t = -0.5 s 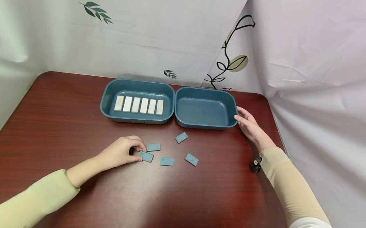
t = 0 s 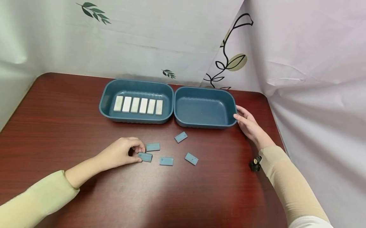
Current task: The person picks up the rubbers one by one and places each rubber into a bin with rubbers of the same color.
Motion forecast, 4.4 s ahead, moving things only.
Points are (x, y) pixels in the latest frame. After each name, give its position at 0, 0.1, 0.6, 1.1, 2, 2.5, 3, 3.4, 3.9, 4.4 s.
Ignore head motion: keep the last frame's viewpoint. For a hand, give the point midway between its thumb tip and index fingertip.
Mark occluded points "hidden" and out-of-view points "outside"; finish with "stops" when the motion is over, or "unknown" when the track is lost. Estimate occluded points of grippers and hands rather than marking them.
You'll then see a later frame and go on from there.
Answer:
blue-gray rectangular rubber: (145, 157) (146, 157) (146, 157) (146, 155) (156, 128) (171, 113) (183, 105) (188, 106) (186, 107) (185, 109)
left hand: (138, 158) (138, 158) (138, 158) (139, 156) (151, 127) (167, 109) (181, 101) (187, 101) (186, 103) (186, 105)

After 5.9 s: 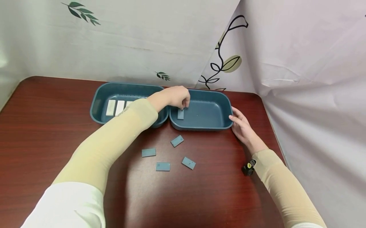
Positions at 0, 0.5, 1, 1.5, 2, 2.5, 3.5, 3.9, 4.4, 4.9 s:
left hand: (183, 107) (183, 103) (177, 105) (166, 111) (155, 125) (149, 134) (146, 148) (144, 152) (143, 154) (143, 156)

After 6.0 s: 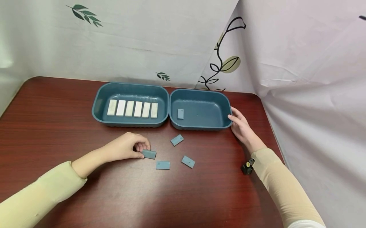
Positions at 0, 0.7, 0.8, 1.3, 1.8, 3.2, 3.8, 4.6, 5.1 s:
blue-gray rectangular rubber: (149, 154) (150, 152) (151, 151) (157, 143) (163, 134) (183, 109) (187, 108) (188, 112) (188, 114)
left hand: (142, 156) (143, 152) (143, 150) (150, 143) (158, 132) (179, 104) (186, 103) (188, 108) (188, 108)

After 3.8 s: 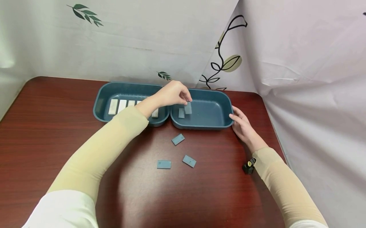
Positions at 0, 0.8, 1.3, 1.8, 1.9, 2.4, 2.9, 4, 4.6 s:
left hand: (186, 103) (189, 107) (189, 107) (189, 107) (189, 107) (189, 109) (189, 113) (189, 113) (190, 108)

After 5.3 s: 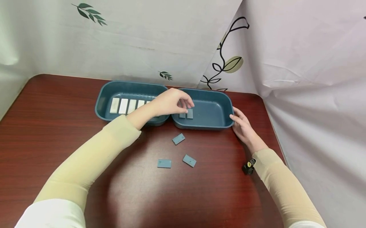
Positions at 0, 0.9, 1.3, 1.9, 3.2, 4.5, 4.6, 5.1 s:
left hand: (188, 110) (176, 137) (171, 147) (163, 160) (160, 167) (157, 168) stops

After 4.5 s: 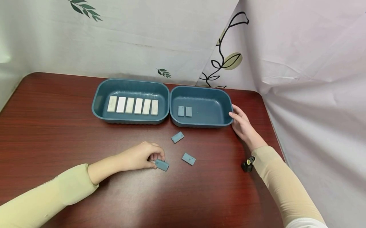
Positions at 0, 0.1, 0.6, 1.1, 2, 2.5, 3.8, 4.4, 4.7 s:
blue-gray rectangular rubber: (162, 165) (162, 165) (160, 164) (162, 161) (171, 149) (177, 139) (194, 111) (197, 110) (198, 109)
left hand: (156, 167) (155, 167) (154, 166) (157, 161) (167, 148) (175, 135) (194, 106) (198, 104) (198, 103)

